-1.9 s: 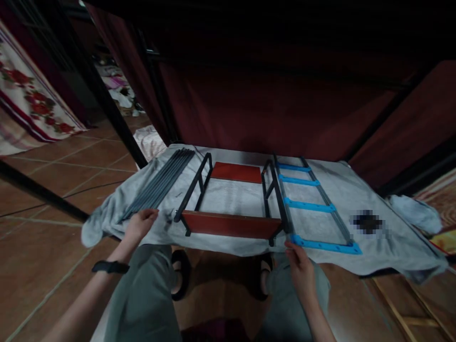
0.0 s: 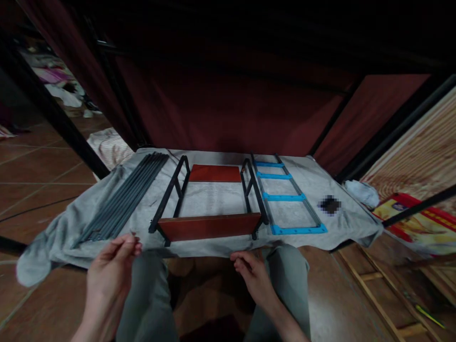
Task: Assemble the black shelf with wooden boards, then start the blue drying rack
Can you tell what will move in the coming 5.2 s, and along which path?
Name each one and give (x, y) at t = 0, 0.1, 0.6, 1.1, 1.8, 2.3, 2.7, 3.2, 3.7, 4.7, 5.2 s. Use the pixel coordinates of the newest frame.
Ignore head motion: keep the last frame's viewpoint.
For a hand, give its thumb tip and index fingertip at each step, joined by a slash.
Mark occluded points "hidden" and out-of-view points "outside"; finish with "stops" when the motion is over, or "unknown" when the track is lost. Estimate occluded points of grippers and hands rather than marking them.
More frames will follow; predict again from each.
small metal screw: (133, 235) (180, 238) (260, 240) (267, 212) hidden hidden hidden hidden hidden hidden hidden
left hand: (139, 236)/(135, 237) (184, 243)/(180, 242) (262, 246)/(259, 248) (254, 216)/(258, 207) (259, 221)/(263, 207) (257, 218)/(263, 206) (259, 215)/(262, 214) (258, 215)/(261, 214) (258, 217)/(261, 215) (260, 216)/(262, 214) (259, 219)/(265, 207)
right hand: (237, 261)/(230, 259) (239, 257)/(230, 251) (269, 237)/(259, 234) (273, 218)/(263, 212) (272, 218)/(263, 211) (273, 217)/(269, 203) (272, 215)/(267, 204) (272, 215)/(267, 207) (272, 212)/(266, 213) (268, 210)/(264, 216) (269, 213)/(265, 219)

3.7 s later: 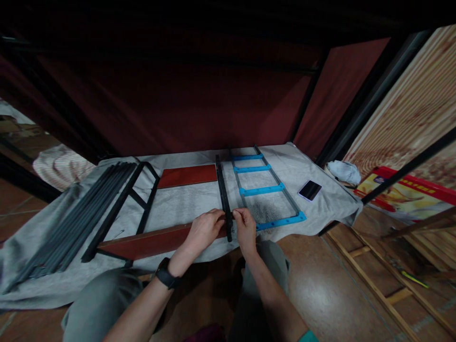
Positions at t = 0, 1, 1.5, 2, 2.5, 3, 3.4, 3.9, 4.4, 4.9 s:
left hand: (221, 221)/(227, 217) (224, 220)/(227, 217) (223, 223)/(231, 208) (221, 225)/(229, 206) (228, 231)/(231, 206) (231, 230)/(230, 207) (230, 229)/(230, 207) (230, 229)/(228, 205) (231, 229)/(229, 206) (231, 230)/(233, 209)
right hand: (237, 213)/(232, 215) (233, 211)/(231, 218) (234, 215)/(232, 221) (234, 214)/(233, 213) (235, 214)/(233, 211) (233, 215)/(232, 211) (233, 216)/(231, 217) (234, 215)/(231, 212) (234, 215)/(232, 210) (236, 233)/(231, 234)

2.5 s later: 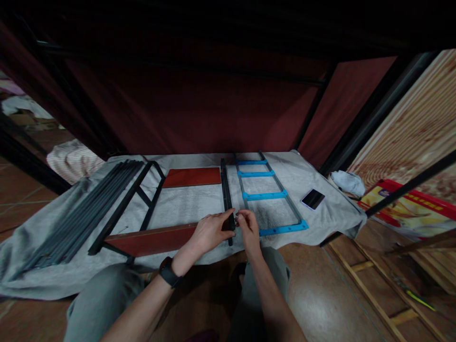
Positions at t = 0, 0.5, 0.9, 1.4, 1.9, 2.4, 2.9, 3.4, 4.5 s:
left hand: (231, 233)/(235, 209) (234, 232)/(234, 210) (234, 231)/(234, 210) (234, 232)/(232, 208) (234, 231)/(233, 209) (234, 233)/(237, 212) (223, 222)/(235, 213) stops
right hand: (239, 217)/(237, 214) (237, 218)/(236, 214) (237, 219)/(234, 219) (238, 218)/(235, 215) (238, 218)/(236, 213) (238, 236)/(232, 237) (237, 237)/(233, 236) (237, 229)/(233, 232) (236, 234)/(234, 239)

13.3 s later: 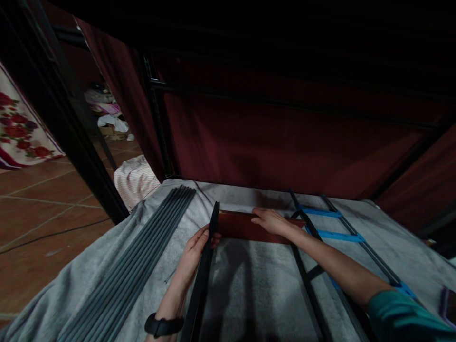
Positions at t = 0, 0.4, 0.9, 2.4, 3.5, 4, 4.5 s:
red-brown wooden board: (259, 227) (260, 229) (260, 229) (254, 231) (241, 231) (247, 230) (251, 230)
left hand: (211, 232)/(213, 225) (215, 233)/(218, 227) (214, 231)/(216, 226) (189, 236)/(187, 238) (208, 215)/(212, 218) (214, 214)/(213, 213) (216, 213)/(214, 211)

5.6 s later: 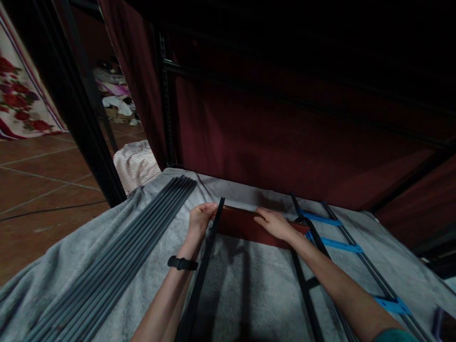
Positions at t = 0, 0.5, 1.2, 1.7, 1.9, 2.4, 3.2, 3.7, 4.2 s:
left hand: (220, 206)/(218, 207) (220, 206)/(217, 208) (221, 206)/(219, 207) (205, 218)/(202, 219) (207, 229)/(204, 230) (212, 231)/(217, 232) (213, 230)/(217, 228) (212, 232)/(214, 231) (209, 233)/(213, 230)

